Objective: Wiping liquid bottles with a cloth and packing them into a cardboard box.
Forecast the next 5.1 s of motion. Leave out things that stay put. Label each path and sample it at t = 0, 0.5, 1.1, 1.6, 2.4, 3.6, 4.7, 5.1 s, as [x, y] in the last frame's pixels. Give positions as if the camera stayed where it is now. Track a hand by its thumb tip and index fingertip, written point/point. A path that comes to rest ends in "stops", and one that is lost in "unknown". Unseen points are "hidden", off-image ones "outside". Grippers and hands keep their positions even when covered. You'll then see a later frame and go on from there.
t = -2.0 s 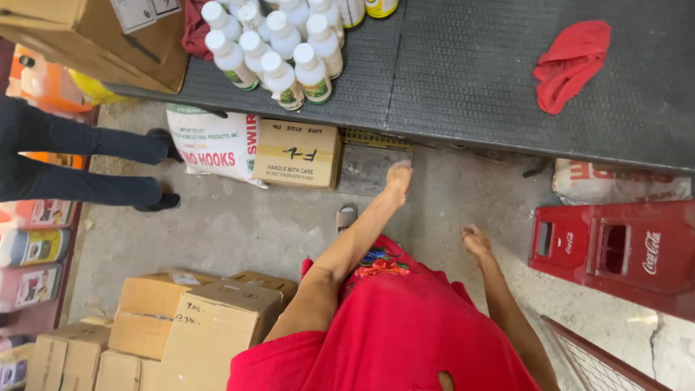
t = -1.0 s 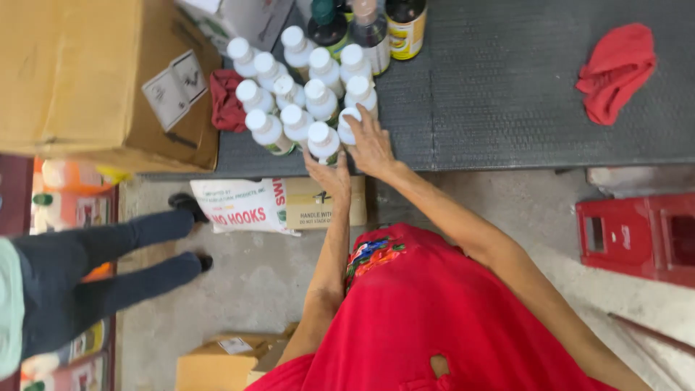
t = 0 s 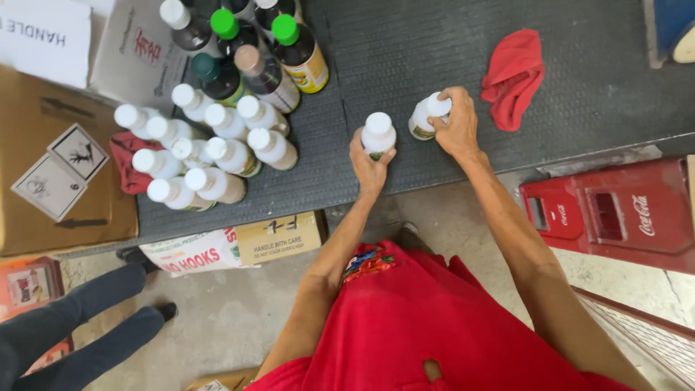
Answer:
white bottle with green label: [429, 115] [458, 116] [416, 127] stops
white bottle with green label: [273, 149] [273, 149] [253, 147] [318, 179] [429, 146] [411, 159] stops
white bottle with green label: [215, 185] [215, 185] [215, 185] [192, 192] [354, 165] [371, 163] stops
white bottle with green label: [232, 156] [232, 156] [232, 156] [232, 156] [232, 156] [180, 196] [283, 166] [329, 150]
white bottle with green label: [263, 115] [263, 115] [263, 115] [263, 115] [263, 115] [209, 149] [445, 127] [463, 139]
left hand: [393, 150]/[361, 128] [419, 143]/[393, 108] [210, 193]/[171, 205] [209, 184]/[169, 209] [369, 186]/[333, 169] [192, 202]/[152, 212] [296, 180]/[260, 163] [346, 165]/[312, 144]
right hand: [429, 118]/[442, 96] [467, 118]/[481, 95] [234, 169]/[230, 130] [306, 193]/[309, 164] [416, 160]/[440, 137] [183, 186]/[164, 157] [419, 173]/[444, 156] [464, 149]/[485, 132]

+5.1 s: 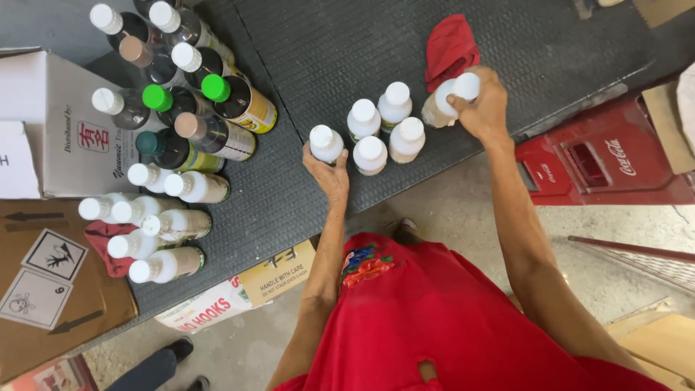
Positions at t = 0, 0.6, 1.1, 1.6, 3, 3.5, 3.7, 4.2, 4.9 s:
white bottle with green label: [326, 144] [320, 148] [485, 124] [475, 131] [421, 110] stops
white bottle with green label: [450, 100] [432, 96] [404, 77] stops
white bottle with stained cap: [178, 225] [178, 225] [178, 225] [178, 225] [178, 225] [178, 225] [178, 225] [146, 217] [310, 141]
white bottle with green label: [197, 187] [197, 187] [197, 187] [197, 187] [197, 187] [197, 187] [197, 187] [161, 180] [375, 166]
left hand: [346, 152]/[309, 142] [341, 147]/[301, 146] [489, 149]/[465, 104] [449, 184]/[442, 164] [328, 185]/[299, 169] [181, 225]/[145, 227] [132, 225]/[89, 230] [125, 211]/[88, 220] [306, 149]/[279, 126]
right hand: [451, 98]/[466, 75] [453, 90]/[465, 63] [473, 149]/[515, 94] [471, 132]/[493, 111] [375, 187]/[398, 168] [238, 224]/[232, 206] [164, 216]/[148, 194] [144, 199]/[117, 190] [358, 178]/[364, 156]

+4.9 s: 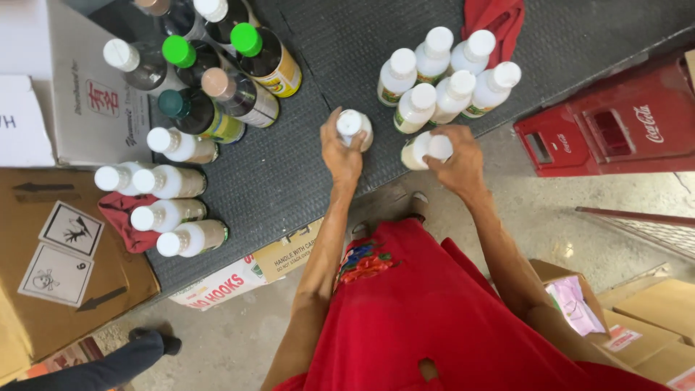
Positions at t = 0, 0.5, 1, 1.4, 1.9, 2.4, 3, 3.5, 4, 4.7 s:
white bottle with stained cap: [353, 129] [365, 111] [360, 114] [360, 114] [360, 114] [360, 114] [360, 114] [360, 114] hidden hidden
white bottle with green label: [426, 151] [435, 134] [477, 311] [477, 311] [477, 311] [477, 311] [477, 311] [477, 311] [477, 311] hidden
left hand: [362, 133]/[335, 110] [388, 119]/[361, 97] [440, 167]/[430, 146] [499, 203]/[505, 201] [543, 330]/[551, 305] outside outside outside outside [689, 375]/[684, 354]
right hand: [424, 160]/[433, 136] [435, 144]/[465, 110] [438, 146]/[473, 114] [494, 206]/[499, 195] [542, 347]/[581, 358] outside outside outside outside outside

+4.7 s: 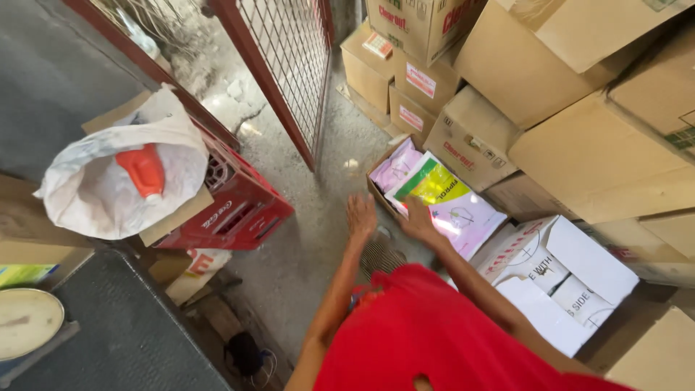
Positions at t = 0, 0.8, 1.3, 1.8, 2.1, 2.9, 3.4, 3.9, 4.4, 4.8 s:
brown cardboard box with flaps: [421, 24] [421, 24] [415, 22] [387, 16] [355, 28] [390, 167] [460, 219] [464, 232] [470, 225] [452, 195]
left hand: [370, 203]/[359, 197] [363, 41]/[357, 38] outside outside [319, 35]/[327, 47] [356, 160]/[366, 172] [457, 265]/[455, 265] [453, 237]/[430, 232] [462, 244]/[446, 231] [451, 211]/[448, 217]
right hand: [396, 222]/[402, 202] [403, 35]/[422, 21] [409, 16]/[425, 5] [423, 25]/[436, 23] [394, 13]/[410, 3] [447, 158]/[459, 155] [549, 237]/[577, 228] [493, 253]/[530, 258] [514, 257]/[556, 252] [514, 257]/[517, 250]

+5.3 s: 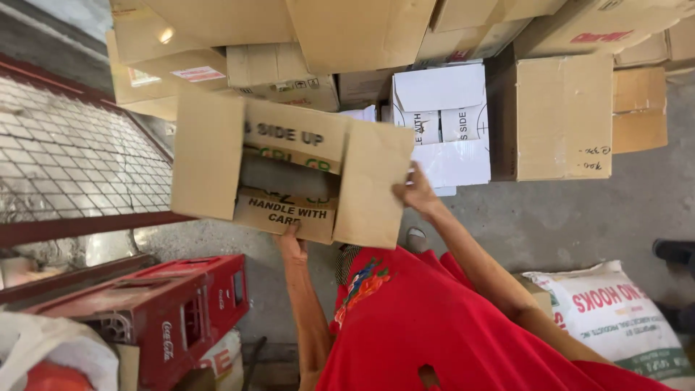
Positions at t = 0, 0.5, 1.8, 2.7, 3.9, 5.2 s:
brown cardboard box with flaps: [291, 172] [433, 135] [478, 118] [457, 129] [460, 133] [465, 133]
left hand: [296, 225]/[279, 215] [396, 192]/[377, 170] [413, 153]/[413, 119] [416, 174]/[403, 144] [448, 172]/[450, 159] [408, 171]/[400, 151]
right hand: [394, 190]/[404, 159] [519, 180]/[524, 162] [508, 185]/[507, 194] [509, 149]/[520, 127] [509, 155]/[538, 131] [522, 159]/[531, 147]

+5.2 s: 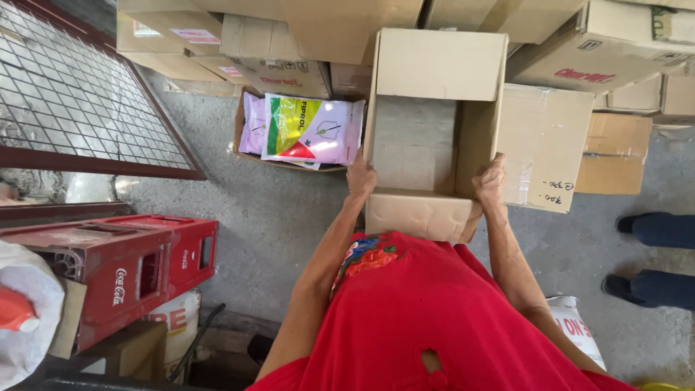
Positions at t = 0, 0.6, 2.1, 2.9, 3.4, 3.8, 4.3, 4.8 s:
brown cardboard box with flaps: [431, 138] [436, 139] [436, 122] [441, 139] [445, 145] [448, 151] [448, 151] hidden
left hand: [368, 164]/[364, 143] [365, 164]/[354, 142] [372, 172]/[343, 167] [371, 188]/[352, 179] [375, 192]/[347, 186] [370, 202]/[346, 198] [307, 265]/[287, 271] [299, 388]/outside
right hand: [480, 173]/[490, 162] [446, 150]/[455, 122] [467, 56]/[457, 57] outside/[496, 9] [493, 33]/[485, 34] [463, 79]/[457, 85] [296, 215]/[288, 215] [294, 360]/[288, 369]

